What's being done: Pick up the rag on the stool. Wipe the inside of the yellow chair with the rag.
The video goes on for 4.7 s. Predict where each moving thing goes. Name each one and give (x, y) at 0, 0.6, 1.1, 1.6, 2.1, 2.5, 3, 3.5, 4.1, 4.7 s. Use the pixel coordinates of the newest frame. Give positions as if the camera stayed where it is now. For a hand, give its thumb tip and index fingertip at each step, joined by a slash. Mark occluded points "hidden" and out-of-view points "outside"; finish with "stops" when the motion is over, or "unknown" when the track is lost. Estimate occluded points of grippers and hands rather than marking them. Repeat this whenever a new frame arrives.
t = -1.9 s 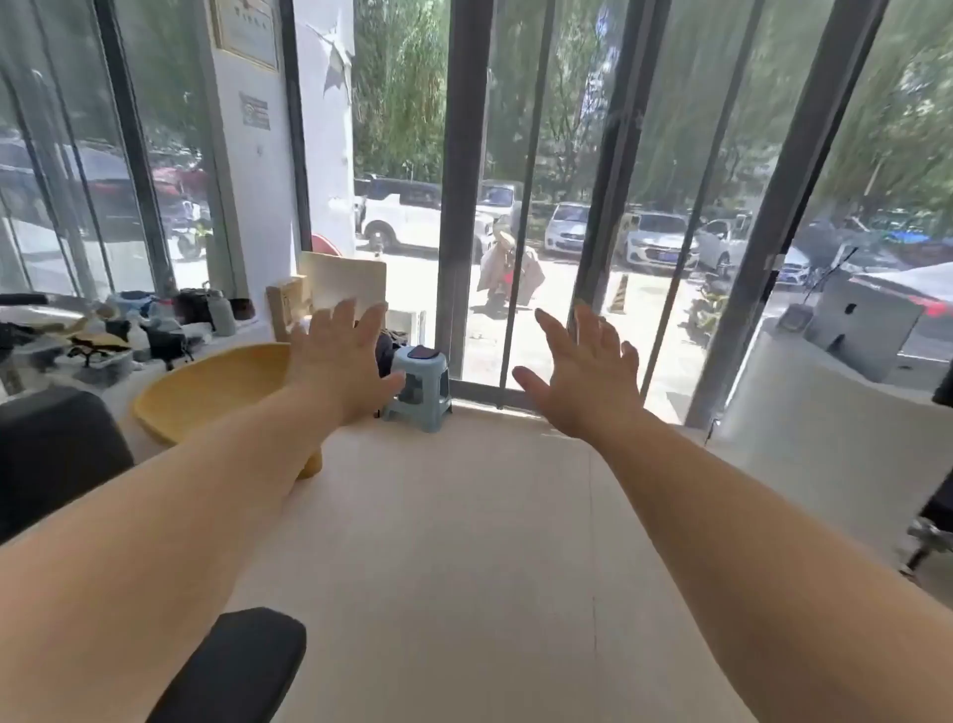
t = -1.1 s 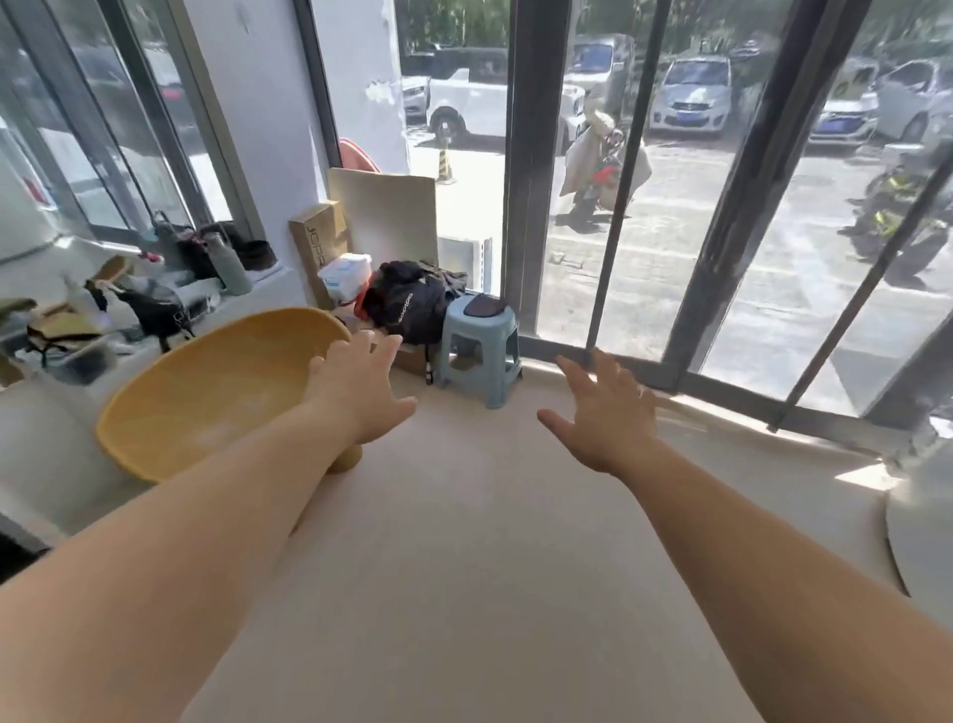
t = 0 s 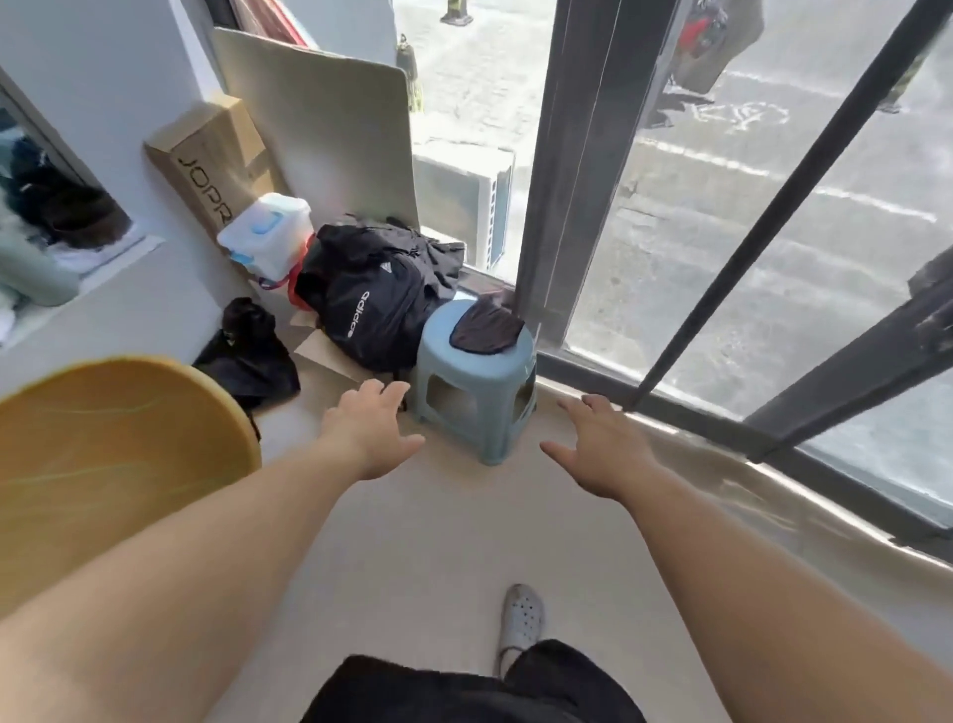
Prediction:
dark gray rag: (485, 326) (485, 326) (477, 325) (485, 334) (448, 276) (339, 346) (81, 593) outside outside (110, 657)
left hand: (424, 434)/(403, 382) (452, 301)/(436, 292) (455, 322)/(447, 320) (454, 328)/(453, 327) (420, 278)/(422, 274) (293, 364)/(293, 358) outside outside outside (22, 716)/(19, 704)
right hand: (542, 440)/(562, 394) (509, 301)/(520, 292) (483, 310)/(489, 302) (505, 321)/(509, 322) (487, 276)/(479, 264) (375, 311)/(357, 302) (95, 509)/(92, 495) outside outside (85, 628)/(99, 597)

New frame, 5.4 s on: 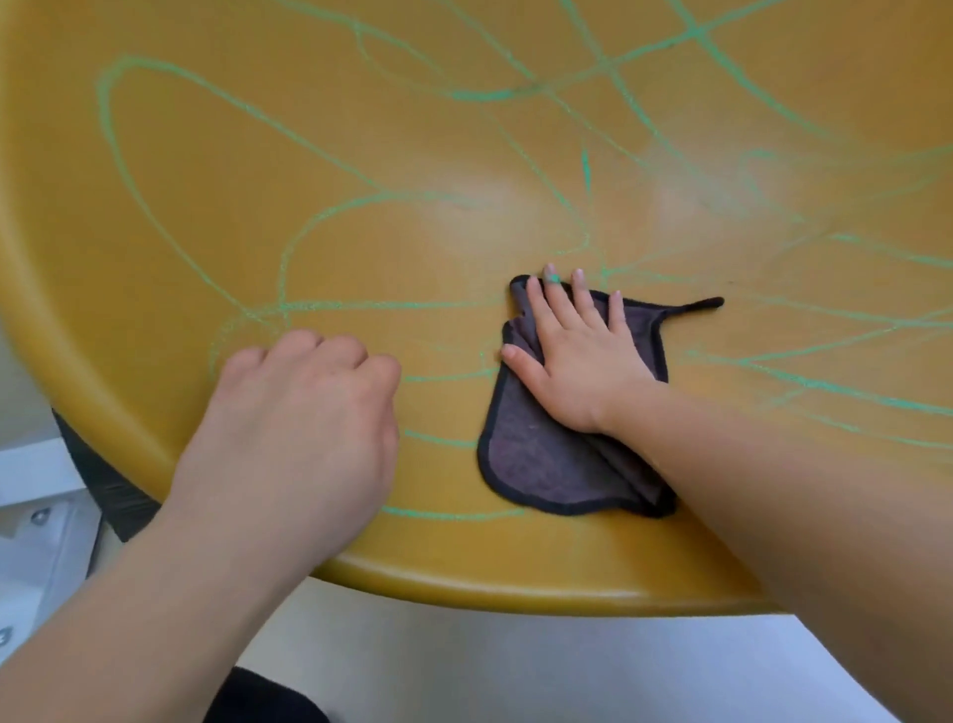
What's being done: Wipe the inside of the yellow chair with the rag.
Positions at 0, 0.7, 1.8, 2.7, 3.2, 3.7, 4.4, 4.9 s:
dark gray rag: (575, 405) (567, 406) (592, 475) (528, 389) (432, 469) (425, 432) (435, 394) (508, 345)
left hand: (381, 400)/(367, 404) (404, 430)/(370, 450) (414, 425)/(385, 442) (269, 357)/(228, 311) (249, 344)/(214, 290) (232, 374)/(152, 262) (235, 384)/(178, 287) (169, 392)/(210, 286)
right hand: (508, 342)/(535, 277) (483, 413)/(486, 321) (495, 488)/(489, 385) (424, 383)/(408, 303) (321, 453)/(304, 352) (303, 422)/(327, 324) (306, 395)/(353, 298) (416, 313)/(429, 260)

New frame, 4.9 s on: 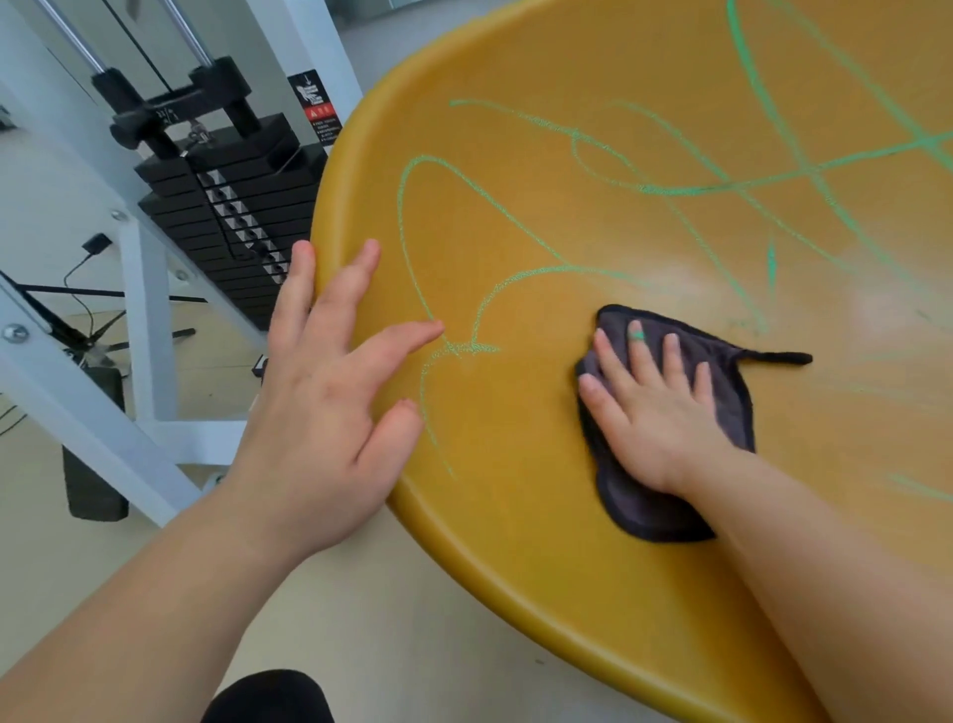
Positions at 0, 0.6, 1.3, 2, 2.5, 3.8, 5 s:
dark gray rag: (666, 422) (615, 405) (471, 423) (597, 424) (580, 451) (555, 421) (497, 239)
left hand: (404, 395)/(443, 320) (405, 372)/(393, 269) (374, 344)/(348, 251) (390, 340)/(351, 246) (414, 357)/(368, 254) (458, 205)/(435, 133) (447, 145)/(418, 59)
right hand: (582, 373)/(595, 328) (530, 362)/(544, 318) (393, 458)/(396, 344) (553, 410)/(537, 342) (536, 441)/(516, 367) (501, 391)/(485, 324) (439, 251)/(425, 173)

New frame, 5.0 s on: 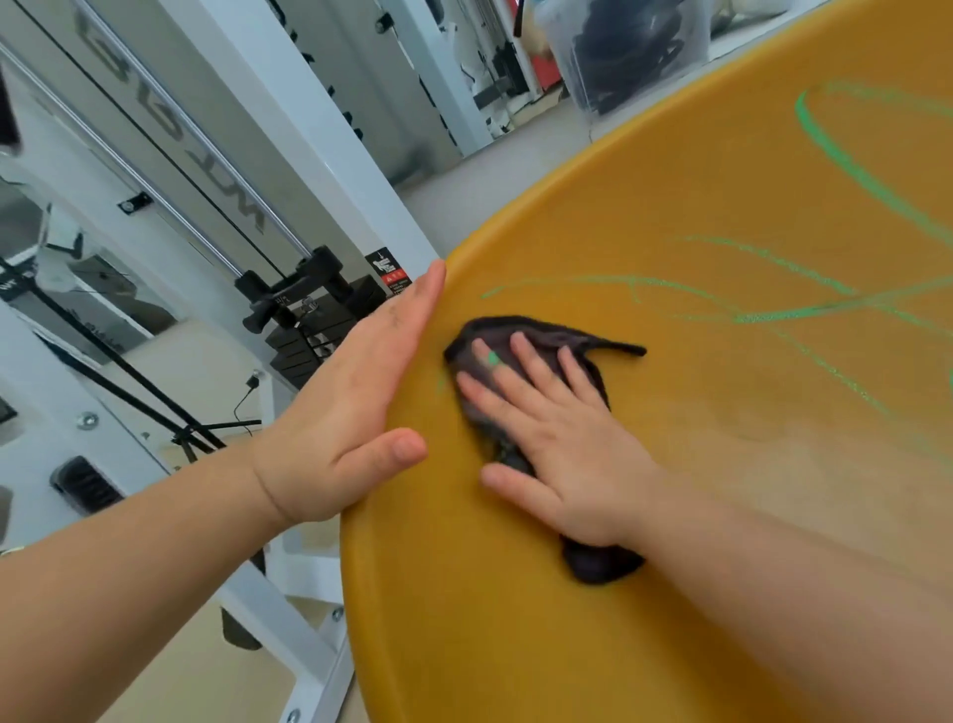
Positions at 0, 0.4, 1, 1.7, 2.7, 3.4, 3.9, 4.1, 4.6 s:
dark gray rag: (548, 432) (511, 480) (650, 473) outside outside outside outside outside outside
right hand: (481, 462)/(465, 368) (437, 572)/(417, 442) (582, 512)/(554, 424) (842, 515)/(820, 424) outside outside outside outside outside

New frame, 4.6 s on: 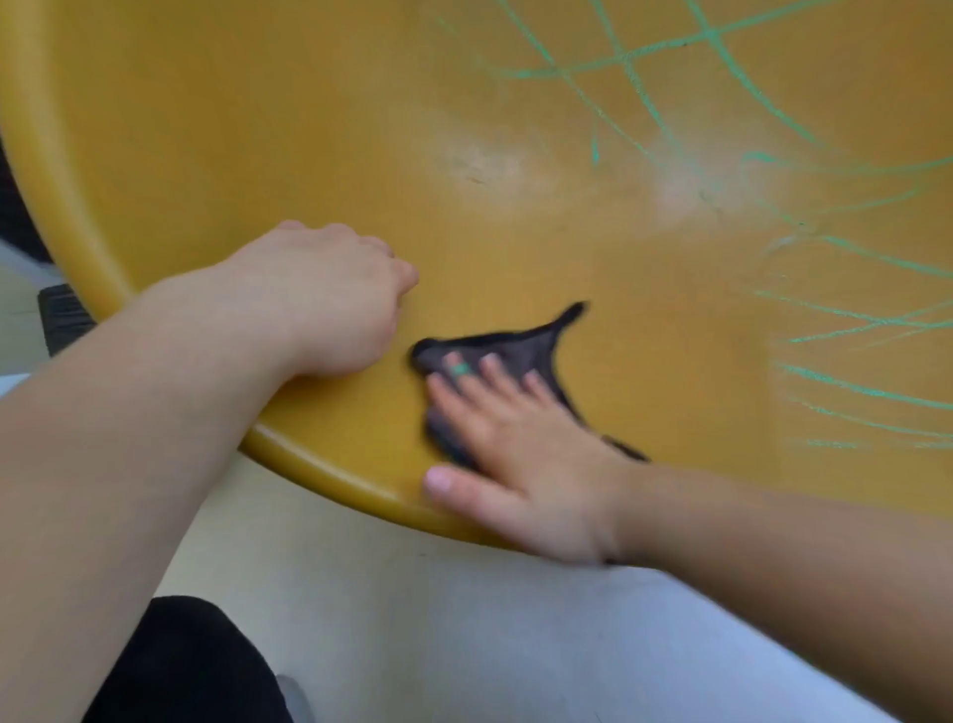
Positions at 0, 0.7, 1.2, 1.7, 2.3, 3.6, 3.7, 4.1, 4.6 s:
dark gray rag: (514, 425) (502, 400) (477, 333) (488, 289) (635, 149) outside outside (478, 76) (474, 143)
left hand: (400, 295)/(408, 275) (385, 264)/(414, 246) (397, 263)/(429, 228) (380, 82)/(439, 14) outside outside outside (374, 12)/outside (406, 58)/outside
right hand: (435, 466)/(442, 360) (445, 437)/(415, 353) (399, 349)/(394, 277) (404, 292)/(409, 226) (575, 96)/(641, 76) outside outside (426, 112)/(446, 28) (412, 152)/(433, 93)

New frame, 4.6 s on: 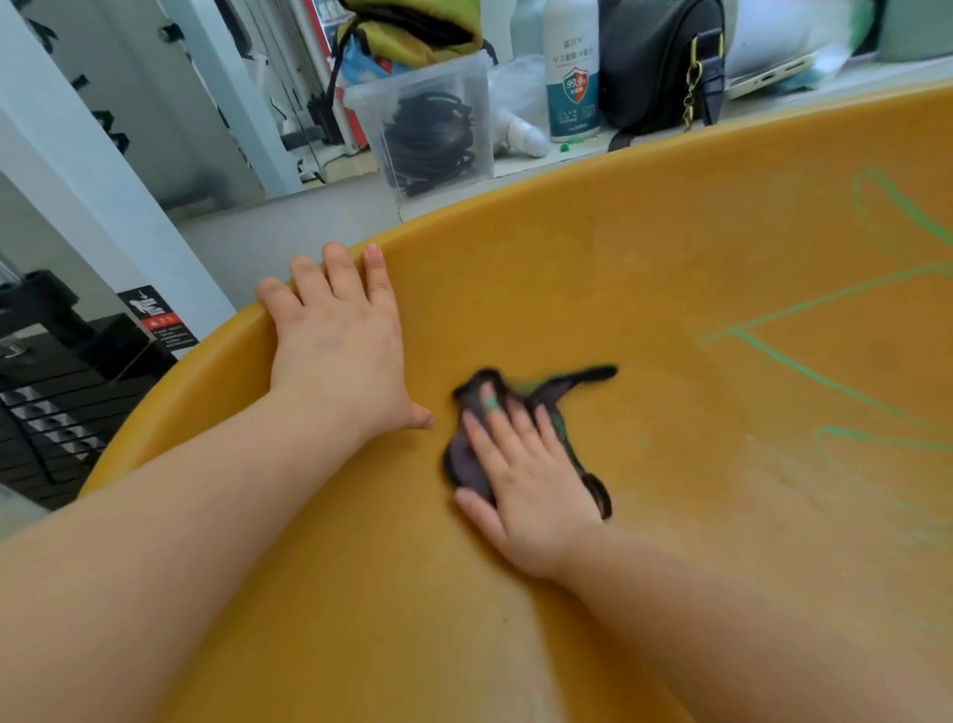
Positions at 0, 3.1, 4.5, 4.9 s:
dark gray rag: (518, 455) outside outside outside
left hand: (447, 415)/(366, 234) outside/(561, 702) outside/(867, 648) outside
right hand: (456, 479)/(473, 409) outside outside outside

